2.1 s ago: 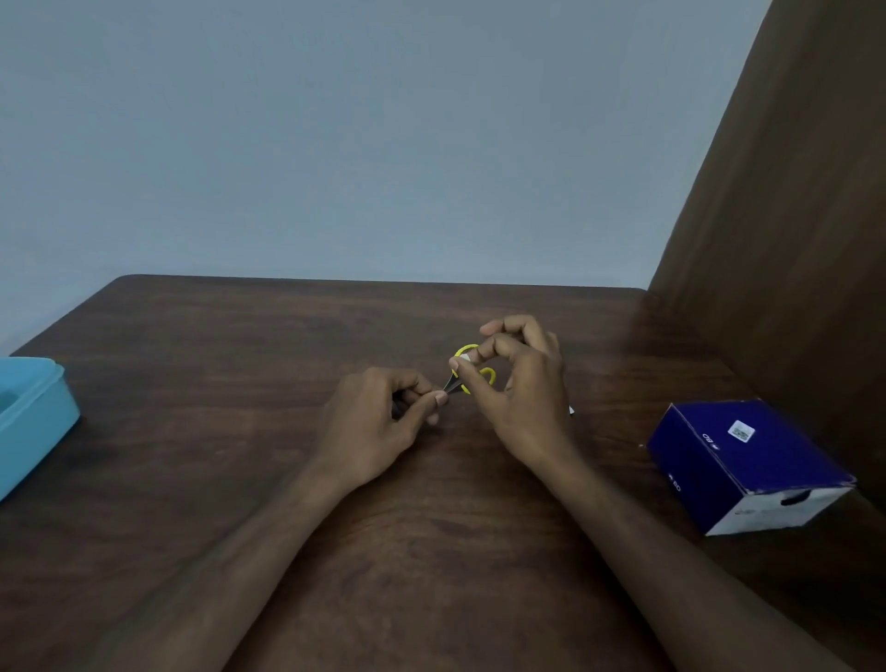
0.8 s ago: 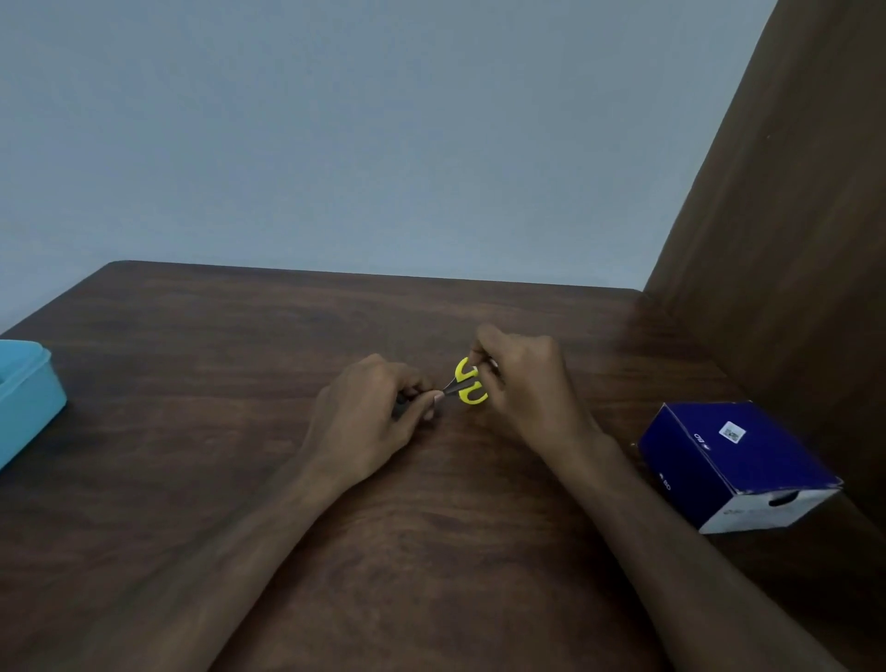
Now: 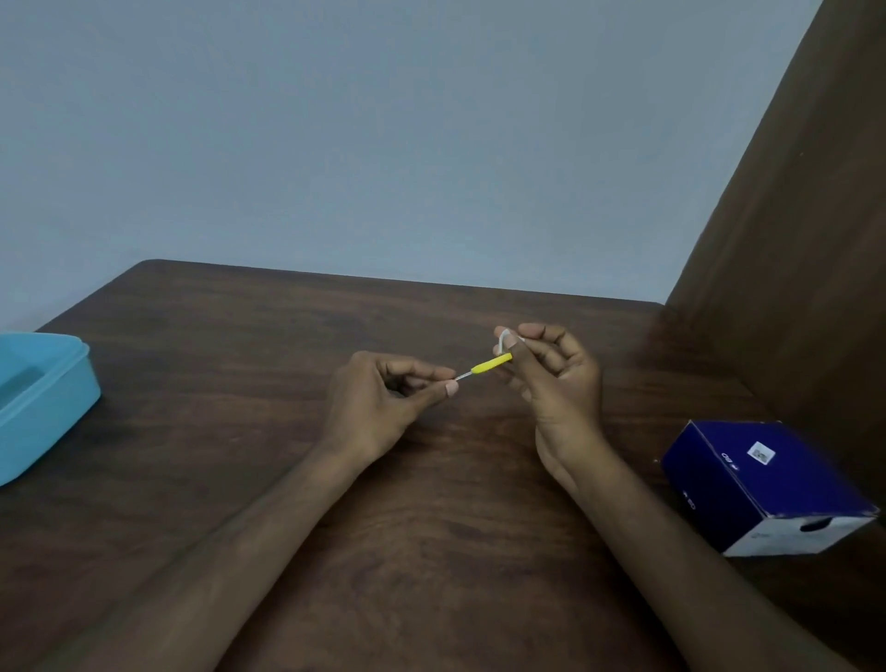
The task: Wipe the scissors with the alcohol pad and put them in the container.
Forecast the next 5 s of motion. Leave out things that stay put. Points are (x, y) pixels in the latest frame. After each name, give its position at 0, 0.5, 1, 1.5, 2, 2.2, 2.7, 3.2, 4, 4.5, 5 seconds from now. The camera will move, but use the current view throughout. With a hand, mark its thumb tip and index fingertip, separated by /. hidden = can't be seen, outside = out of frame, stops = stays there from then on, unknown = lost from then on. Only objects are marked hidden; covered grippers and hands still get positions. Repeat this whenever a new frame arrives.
small yellow-handled scissors: (472, 371) (487, 395) (502, 414) (458, 359) (466, 355) (458, 353) (459, 366) (454, 361) (469, 360) (456, 369) (457, 355)
small white alcohol pad: (503, 341) (514, 342) (502, 344) (502, 337) (465, 358) (460, 366) (484, 340) (479, 342) (484, 353) (481, 355) (478, 357)
left hand: (454, 383)/(449, 373) (466, 410)/(458, 402) (489, 427)/(478, 411) (442, 374)/(445, 367) (442, 384)/(444, 356) (438, 382)/(444, 354) (442, 390)/(453, 380) (447, 385)/(445, 390) (461, 380)/(454, 389) (448, 377)/(444, 390) (447, 367)/(440, 380)
right hand: (506, 339)/(521, 337) (509, 346)/(519, 337) (501, 344)/(519, 344) (502, 346)/(511, 339) (466, 359)/(477, 362) (463, 367)/(473, 372) (482, 340)/(489, 339) (486, 346)/(484, 349) (488, 350)/(487, 352) (484, 382)/(484, 382) (483, 366)/(478, 366)

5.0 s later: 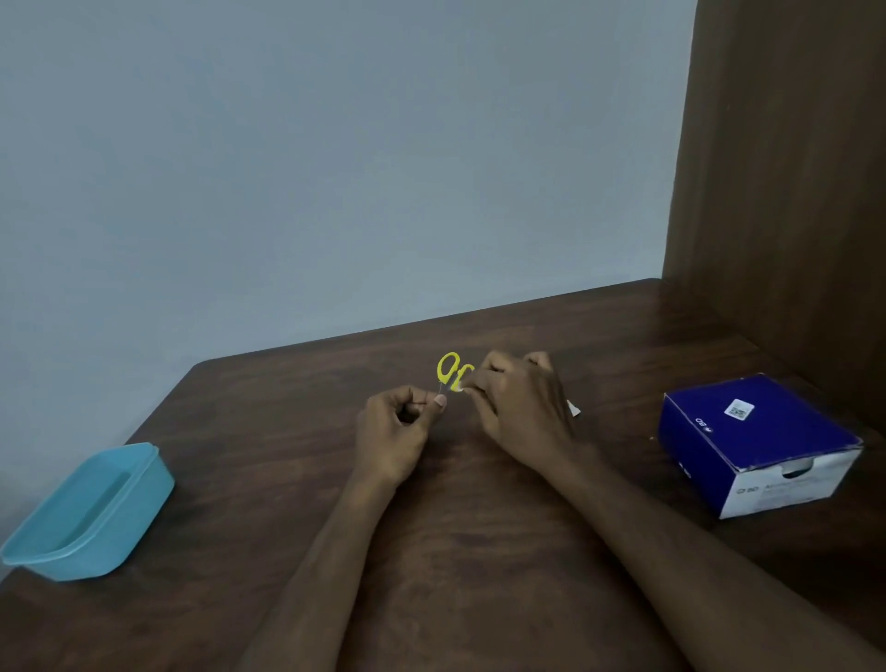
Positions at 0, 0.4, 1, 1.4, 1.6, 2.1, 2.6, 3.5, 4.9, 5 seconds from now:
small yellow-handled scissors: (447, 384) (470, 394) (471, 393) (472, 397) (468, 396) (467, 400) (471, 403) (464, 392) (446, 368) (445, 369)
small white alcohol pad: (464, 381) (479, 354) (477, 362) (479, 372) (468, 377) (475, 375) (462, 380) (473, 387) (471, 373) (468, 373)
left hand: (441, 396)/(437, 409) (460, 407)/(457, 416) (464, 410)/(457, 420) (467, 413)/(461, 421) (463, 413)/(456, 425) (457, 408)/(449, 424) (461, 413)/(453, 425) (456, 403)/(452, 412) (438, 383)/(440, 392) (442, 386)/(443, 396)
right hand: (470, 388)/(466, 389) (482, 357)/(486, 366) (483, 372)/(487, 379) (482, 370)/(490, 388) (472, 379)/(472, 386) (479, 380)/(492, 388) (470, 385)/(474, 382) (480, 385)/(484, 389) (475, 372)/(478, 377) (470, 370)/(476, 372)

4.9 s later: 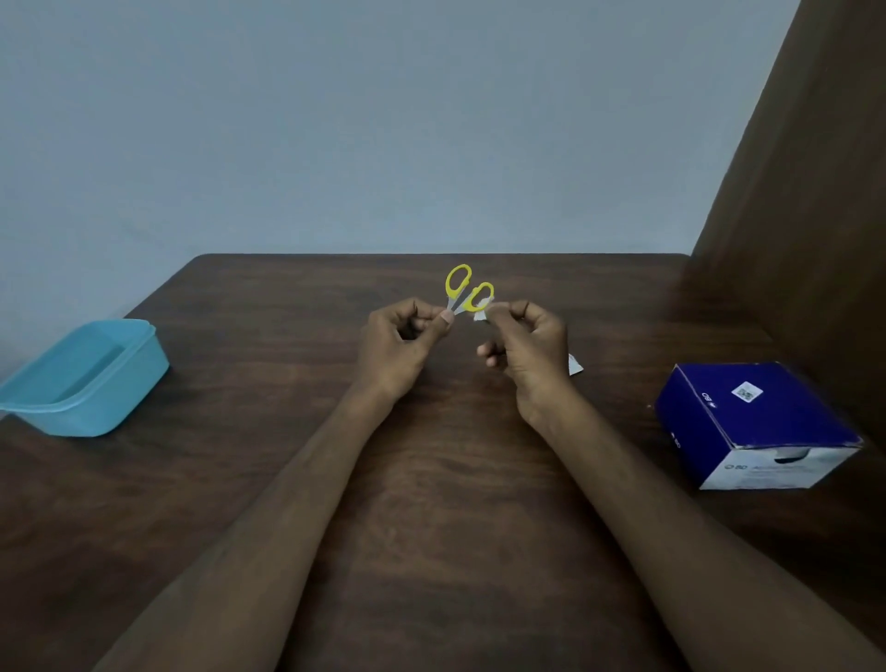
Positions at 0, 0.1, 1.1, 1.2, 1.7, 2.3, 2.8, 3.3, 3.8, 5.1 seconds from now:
small yellow-handled scissors: (458, 301) (458, 302) (451, 304) (445, 298) (430, 309) (449, 320) (446, 318) (454, 331) stops
small white alcohol pad: (483, 310) (480, 310) (483, 339) (486, 330) (471, 323) (509, 303) (481, 314) (466, 317) (477, 312) (488, 316)
left hand: (448, 315)/(448, 324) (451, 318)/(450, 328) (449, 321)/(445, 328) (449, 319)/(443, 329) (431, 303)/(426, 299) (456, 338)/(445, 341) (443, 333)/(444, 316) (454, 342)/(453, 331) (461, 351)/(457, 345) (459, 346)/(459, 331)
right hand: (487, 310)/(489, 316) (483, 308)/(488, 311) (485, 325)/(474, 324) (489, 329)/(474, 323) (473, 323)/(468, 332) (492, 309)/(502, 297) (493, 311)/(489, 305) (471, 322)/(470, 315) (484, 311)/(480, 310) (498, 314)/(496, 313)

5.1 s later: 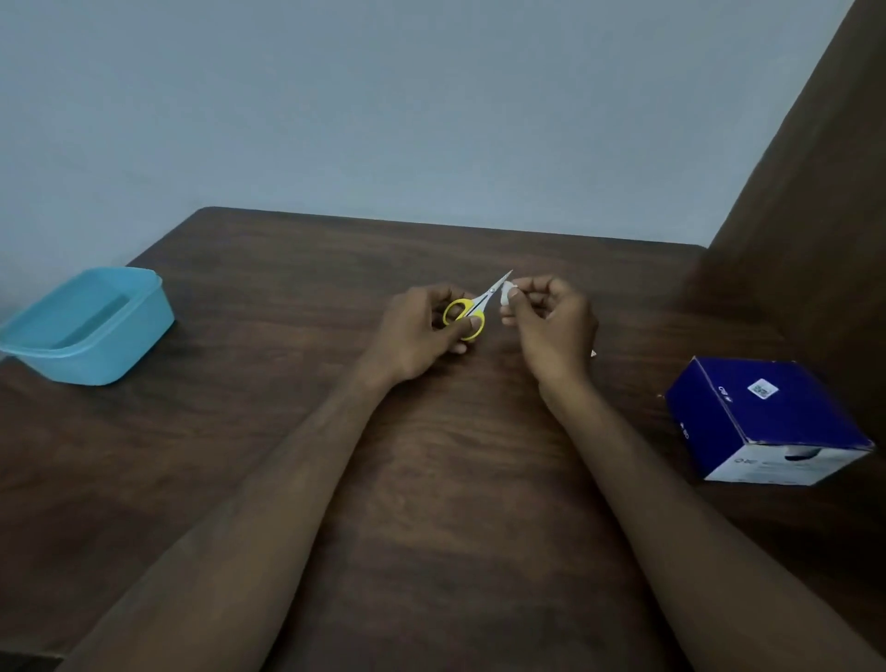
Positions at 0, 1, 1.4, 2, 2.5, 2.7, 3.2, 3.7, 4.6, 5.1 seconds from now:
small yellow-handled scissors: (476, 305) (484, 304) (463, 281) (496, 300) (502, 310) (500, 314) (496, 297) (480, 284) (488, 305) (489, 303)
small white alcohol pad: (507, 292) (532, 262) (513, 271) (502, 273) (523, 263) (524, 269) (536, 277) (536, 269) (488, 303) (504, 306)
left hand: (475, 321)/(475, 306) (477, 322)/(490, 292) (469, 296)/(475, 279) (482, 296)/(514, 322) (501, 296)/(513, 337) (502, 296)/(515, 346) (495, 276)/(522, 317) (489, 294)/(498, 306) (488, 324)/(491, 320) (486, 321)/(489, 298)
right hand: (517, 291)/(515, 290) (528, 269)/(531, 261) (516, 273)/(522, 264) (512, 273)/(512, 275) (532, 265)/(535, 268) (528, 264)/(531, 278) (538, 270)/(542, 285) (544, 262)/(546, 276) (484, 299)/(500, 304) (509, 303)/(517, 298)

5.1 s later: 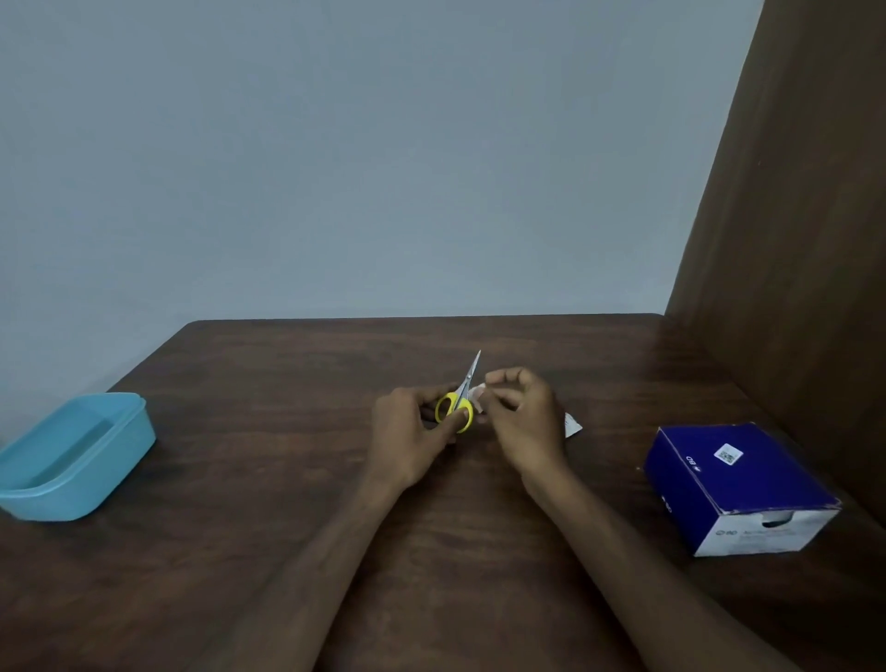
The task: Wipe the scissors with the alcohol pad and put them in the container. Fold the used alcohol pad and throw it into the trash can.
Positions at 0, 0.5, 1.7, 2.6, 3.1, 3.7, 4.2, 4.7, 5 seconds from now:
small yellow-handled scissors: (462, 394) (448, 402) (109, 432) hidden hidden hidden hidden hidden hidden
small white alcohol pad: (478, 395) (493, 378) (230, 492) (218, 502) (218, 499) (264, 462) (479, 410) (560, 388) (564, 381)
torn white printed pad wrapper: (570, 425) (570, 425) (570, 425) (570, 425) (570, 425) (570, 425) (570, 425) (570, 425) (549, 416)
left hand: (462, 411)/(463, 389) (450, 419)/(450, 410) (111, 447)/(94, 459) (44, 456)/(27, 429) (45, 446)/(37, 429) (186, 468)/(200, 448) (415, 459)/(423, 454) (551, 413)/(529, 403) (560, 415)/(540, 408)
right hand: (482, 391)/(489, 386) (496, 374)/(501, 365) (239, 484)/(228, 487) (226, 489)/(214, 488) (228, 485)/(216, 486) (260, 461)/(265, 449) (480, 400)/(481, 397) (565, 387)/(564, 374) (577, 371)/(579, 365)

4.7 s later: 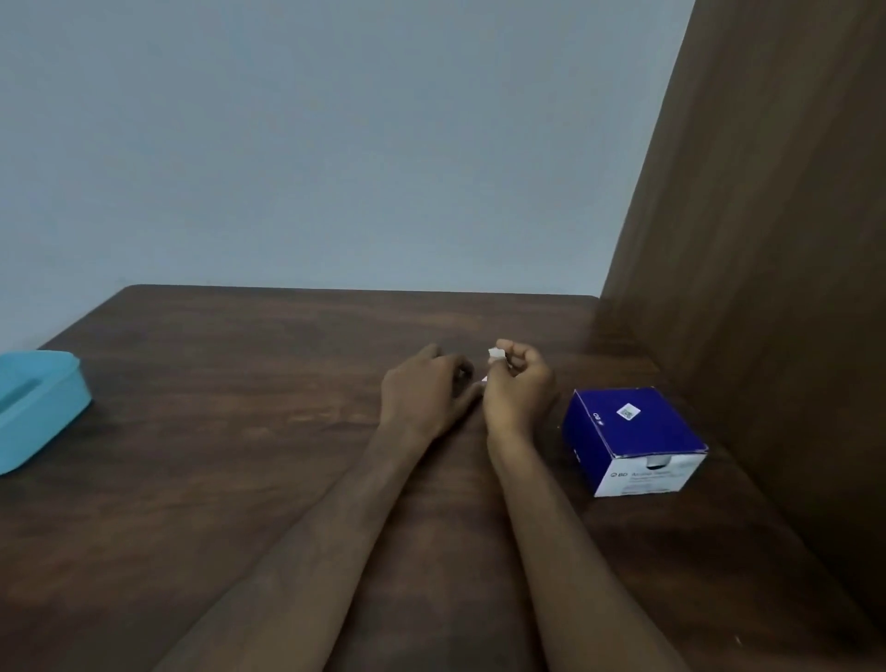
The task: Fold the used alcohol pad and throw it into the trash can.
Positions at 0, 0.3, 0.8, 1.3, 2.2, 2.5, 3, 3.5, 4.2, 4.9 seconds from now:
small white alcohol pad: (496, 356) (499, 350) (461, 354) (381, 362) (379, 339) (359, 351) (361, 355) (369, 366) (363, 388) (376, 375)
torn white printed pad wrapper: (485, 380) (485, 381) (400, 364) (345, 355) (350, 364) (351, 370) (349, 371) (354, 379) (346, 387) (354, 367)
left hand: (485, 378)/(468, 370) (494, 380)/(478, 375) (397, 366)/(391, 347) (345, 357)/(337, 350) (346, 361)/(346, 350) (357, 371)/(352, 368) (358, 374)/(352, 371) (360, 384)/(355, 373) (346, 362)/(350, 366) (347, 362)/(353, 354)
right hand: (500, 355)/(500, 343) (511, 341)/(513, 336) (462, 355)/(471, 335) (380, 359)/(384, 352) (386, 341)/(387, 338) (368, 351)/(372, 351) (363, 366)/(366, 364) (367, 370)/(370, 369) (362, 379)/(362, 390) (366, 377)/(370, 381)

